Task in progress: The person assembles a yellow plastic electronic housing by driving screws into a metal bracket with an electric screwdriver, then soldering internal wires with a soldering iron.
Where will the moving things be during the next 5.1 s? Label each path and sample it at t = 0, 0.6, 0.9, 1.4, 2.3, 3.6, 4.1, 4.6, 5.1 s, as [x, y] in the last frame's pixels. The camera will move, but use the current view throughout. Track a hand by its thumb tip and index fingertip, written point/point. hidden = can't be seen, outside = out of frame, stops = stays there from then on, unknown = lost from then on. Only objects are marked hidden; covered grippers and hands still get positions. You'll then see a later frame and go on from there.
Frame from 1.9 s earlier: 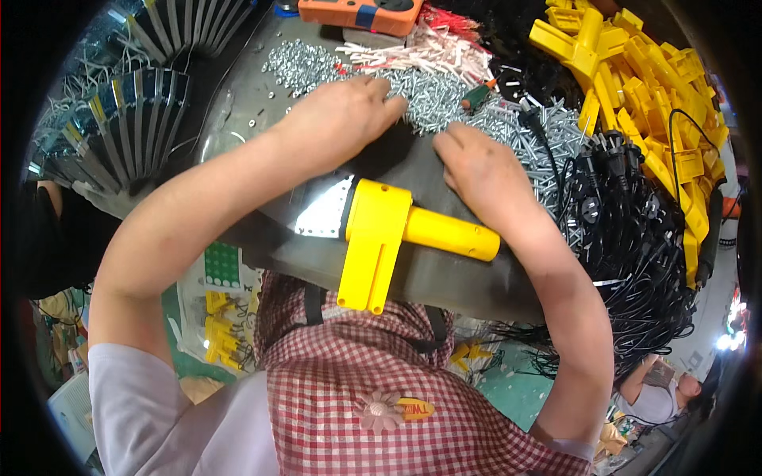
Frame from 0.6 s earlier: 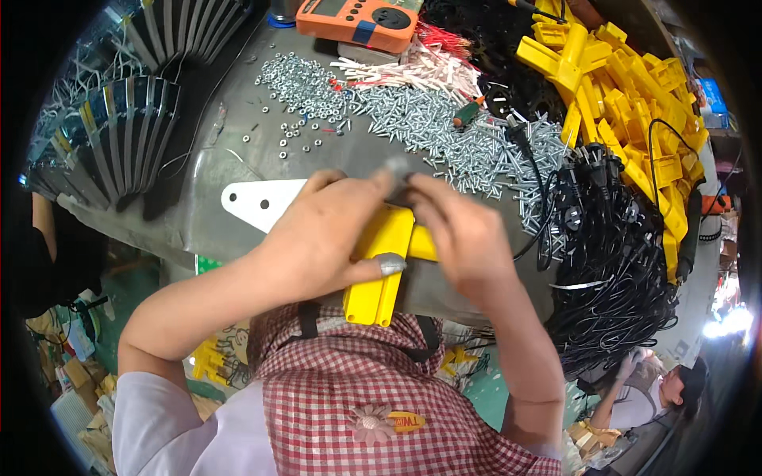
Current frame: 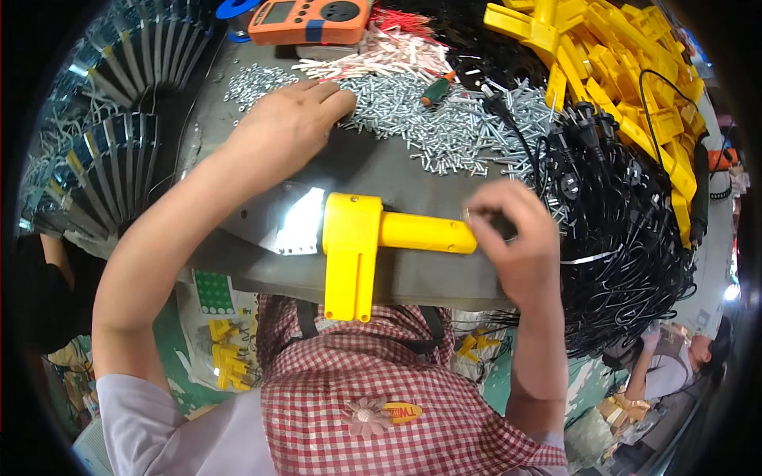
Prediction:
yellow housing assembly with metal plate and cord: [354, 232] [345, 224] [342, 221] [349, 219] [357, 231] [351, 239] [340, 240] [348, 235] [350, 230]
dark green electric screwdriver: [700, 196] [700, 196] [700, 196] [700, 196] [700, 196] [726, 235] [642, 303] [601, 276] [611, 271]
long silver screws: hidden hidden [535, 148] [518, 176] [389, 269] hidden hidden hidden hidden
left hand: [321, 126]/[340, 107] [426, 252]/[459, 219] [423, 261]/[443, 219] [425, 249]/[454, 208] [392, 184]/[410, 155] [407, 193]/[432, 164] [381, 227]/[415, 210] [413, 262]/[426, 222] [425, 268]/[427, 233]
right hand: [465, 224]/[469, 211] [465, 255]/[468, 243] [509, 172]/[510, 167] [517, 183]/[527, 176] [417, 284]/[424, 277] [728, 245]/[721, 209] [650, 339]/[670, 217] [536, 298]/[581, 175] [594, 303]/[617, 175]

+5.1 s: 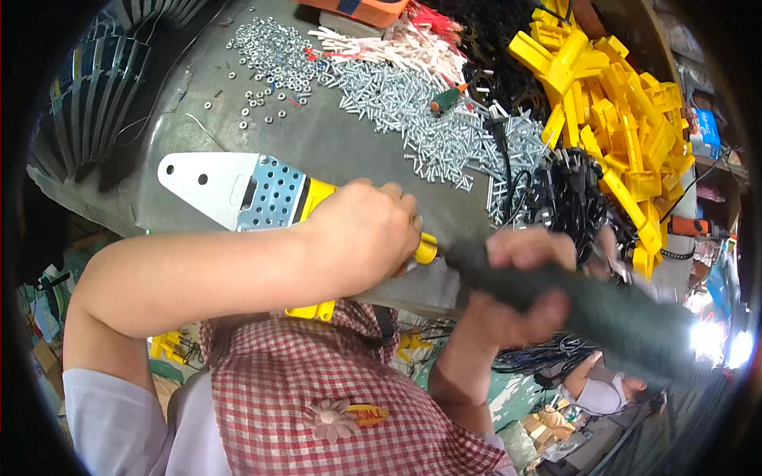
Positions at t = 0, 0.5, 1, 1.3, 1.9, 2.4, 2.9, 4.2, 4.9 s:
yellow housing assembly with metal plate and cord: [319, 214] [322, 212] [363, 193] [371, 188] [350, 222] [376, 228] [361, 223] [347, 249] [341, 250]
dark green electric screwdriver: [577, 303] [555, 362] [394, 468] outside [332, 470] [208, 454] [207, 438] [522, 297] [497, 298]
left hand: [390, 267]/[399, 232] [386, 258]/[407, 227] [425, 215]/[426, 196] [431, 220]/[431, 203] [304, 243]/[364, 197] [334, 232]/[391, 202] [317, 227]/[373, 193] [288, 268]/[326, 187] [273, 260]/[312, 194]
right hand: [571, 331]/[600, 223] [513, 359]/[570, 239] [411, 396]/[477, 269] outside/[563, 349] [384, 441]/[503, 340] outside/[411, 393] [334, 446]/[429, 355] [604, 327]/[601, 251] [551, 302]/[541, 270]

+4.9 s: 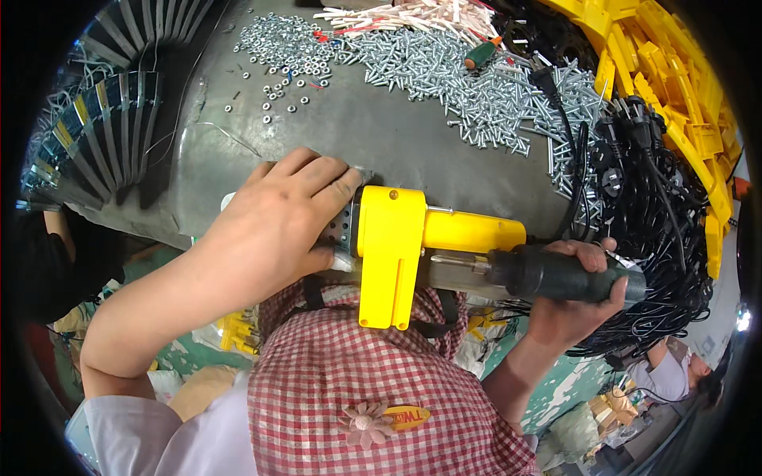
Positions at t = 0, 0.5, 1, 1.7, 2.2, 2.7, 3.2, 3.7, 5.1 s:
yellow housing assembly with metal plate and cord: [392, 232] [389, 232] [401, 227] [396, 229] [392, 227] [386, 226] [384, 225] [389, 223] [374, 244]
dark green electric screwdriver: [566, 276] [561, 275] [556, 268] [556, 275] [552, 275] [552, 273] [551, 271] [561, 265] [569, 258]
left hand: [320, 250]/[352, 176] [319, 248]/[352, 171] [324, 243]/[357, 166] [263, 132]/[274, 110] [326, 251]/[313, 241] [319, 249]/[294, 243] [320, 252]/[297, 250] [327, 247]/[323, 227] [331, 249]/[339, 196]
right hand: [624, 278]/[613, 241] [627, 284]/[618, 243] [612, 281]/[608, 248] [614, 283]/[606, 241] [614, 289]/[604, 245] [615, 280]/[606, 241] [616, 275]/[607, 238] [618, 271]/[609, 235] [629, 269]/[623, 223]

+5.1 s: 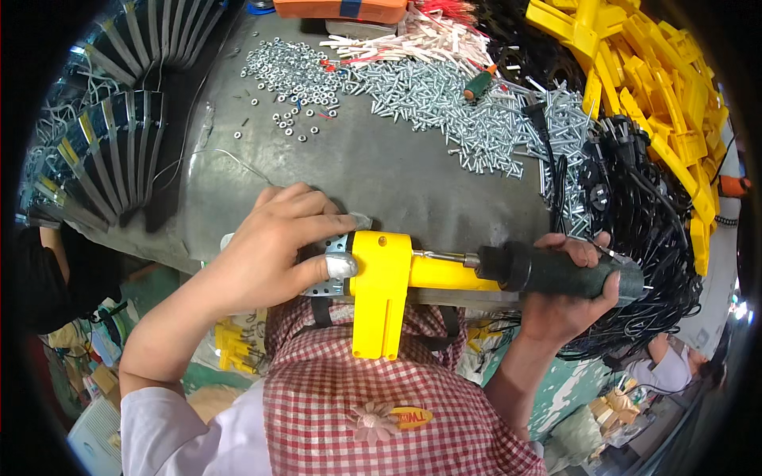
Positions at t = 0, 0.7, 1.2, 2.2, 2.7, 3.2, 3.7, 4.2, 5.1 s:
yellow housing assembly with metal plate and cord: [382, 269] [386, 275] [378, 269] [374, 274] [371, 274] [368, 277] [365, 266] [255, 239] [218, 122]
dark green electric screwdriver: [560, 273] [552, 261] [546, 263] [543, 280] [546, 269] [548, 269] [685, 289] [653, 148] [653, 148]
green sticker sheet: [219, 286] [219, 286] [219, 286] [219, 286] [219, 286] [219, 286] hidden hidden [245, 273]
left hand: [342, 274]/[348, 224] [254, 152]/[248, 125] [310, 247]/[302, 231] [306, 258]/[298, 255] [311, 253]/[316, 237] [315, 267]/[319, 257] [299, 289]/[334, 224] [244, 273]/[230, 199] [245, 302]/[243, 276]
right hand: [616, 279]/[608, 237] [599, 261]/[585, 221] [602, 261]/[588, 220] [605, 296]/[601, 256] [596, 272]/[587, 241] [596, 269]/[585, 238] [712, 302]/[698, 239] [542, 125]/[533, 112] [368, 6]/outside

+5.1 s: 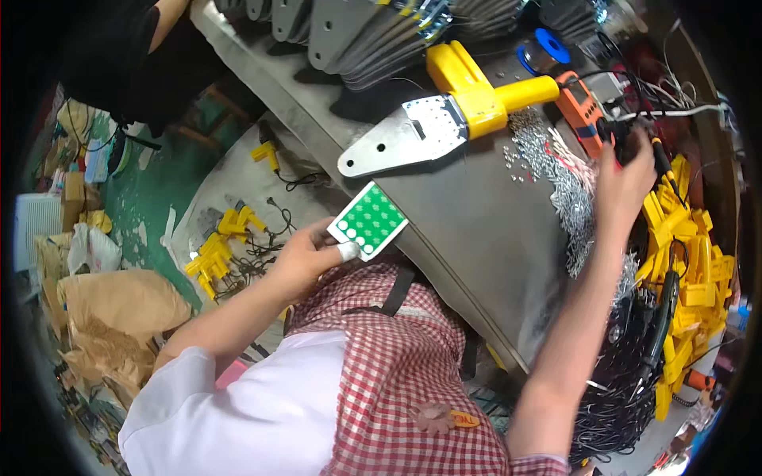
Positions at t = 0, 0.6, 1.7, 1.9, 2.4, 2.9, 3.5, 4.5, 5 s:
yellow housing assembly with metal plate and cord: [476, 113] [476, 113] [513, 96] [326, 193] [228, 218] hidden hidden hidden hidden
yellow plastic housing with handle: [669, 234] [669, 234] [669, 234] [669, 234] [669, 234] [669, 234] [669, 234] [672, 237] [558, 184]
metal plate with perforated bracket and white wires: hidden hidden hidden hidden hidden [343, 35] [479, 228] [484, 240] [519, 260]
black plastic spacer ring: hidden hidden hidden hidden [630, 225] [520, 284] [526, 289] hidden hidden
left hand: [352, 243]/[354, 220] [369, 249]/[372, 230] [558, 138]/[596, 92] [292, 49]/[270, 56] [262, 209]/[261, 203] [334, 79]/[304, 63] [490, 288]/[520, 263] [490, 300]/[537, 269] [535, 229]/[547, 180]
right hand: [599, 143]/[617, 131] [394, 250]/[399, 236] [601, 161]/[618, 134] [622, 217]/[629, 206] [629, 227]/[636, 222] [510, 307]/[521, 290] [506, 313]/[533, 296] [658, 237]/[667, 232] [608, 263]/[612, 256]

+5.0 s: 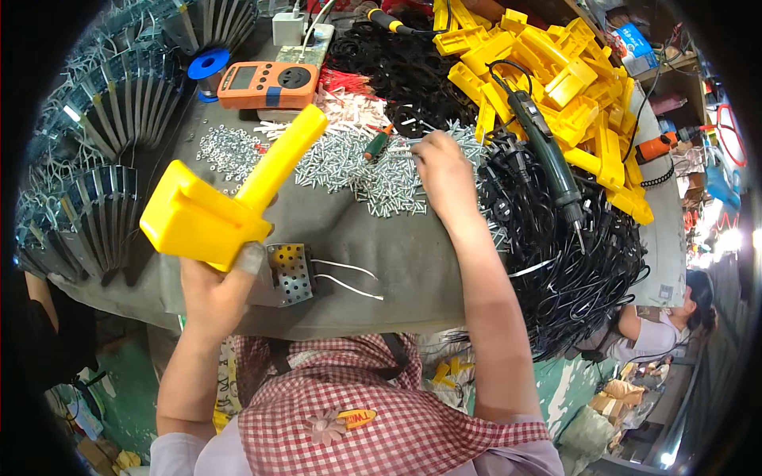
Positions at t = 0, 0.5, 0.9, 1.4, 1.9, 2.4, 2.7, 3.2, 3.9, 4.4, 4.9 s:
dark green electric screwdriver: [548, 155] [548, 155] [548, 155] [548, 155] [548, 155] [548, 155] [548, 155] [548, 155] [548, 155] [590, 171] [490, 252]
yellow plastic housing with handle: [226, 208] [220, 207] [253, 207] [251, 201] [270, 214] [282, 212] [289, 212] [334, 245] [337, 250] [344, 279] [345, 286]
metal plate with perforated bracket and white wires: [272, 276] [272, 276] [272, 276] [272, 276] [272, 276] [272, 276] [272, 276] [263, 282] [262, 279] [259, 291] [262, 297]
long silver screws: [417, 145] [423, 174] [357, 198] [339, 213] [297, 214] [300, 235] [302, 246] [304, 261] hidden hidden hidden
left hand: [257, 249]/[238, 201] [209, 229]/[201, 197] [247, 240]/[236, 188] [265, 246]/[239, 197] [289, 253]/[269, 198] [287, 251]/[289, 188] [278, 247]/[294, 185] [313, 307]/[305, 223] [324, 294]/[310, 239] [310, 318]/[309, 263] [312, 322]/[314, 265]
right hand: [418, 159]/[416, 150] [427, 184]/[422, 180] [347, 204]/[348, 174] [335, 215]/[326, 191] [346, 213]/[329, 189] [270, 334]/[237, 232] [345, 265]/[283, 228] [410, 254]/[379, 214] [380, 282]/[368, 244] [602, 194]/[610, 167] [529, 249]/[514, 213]

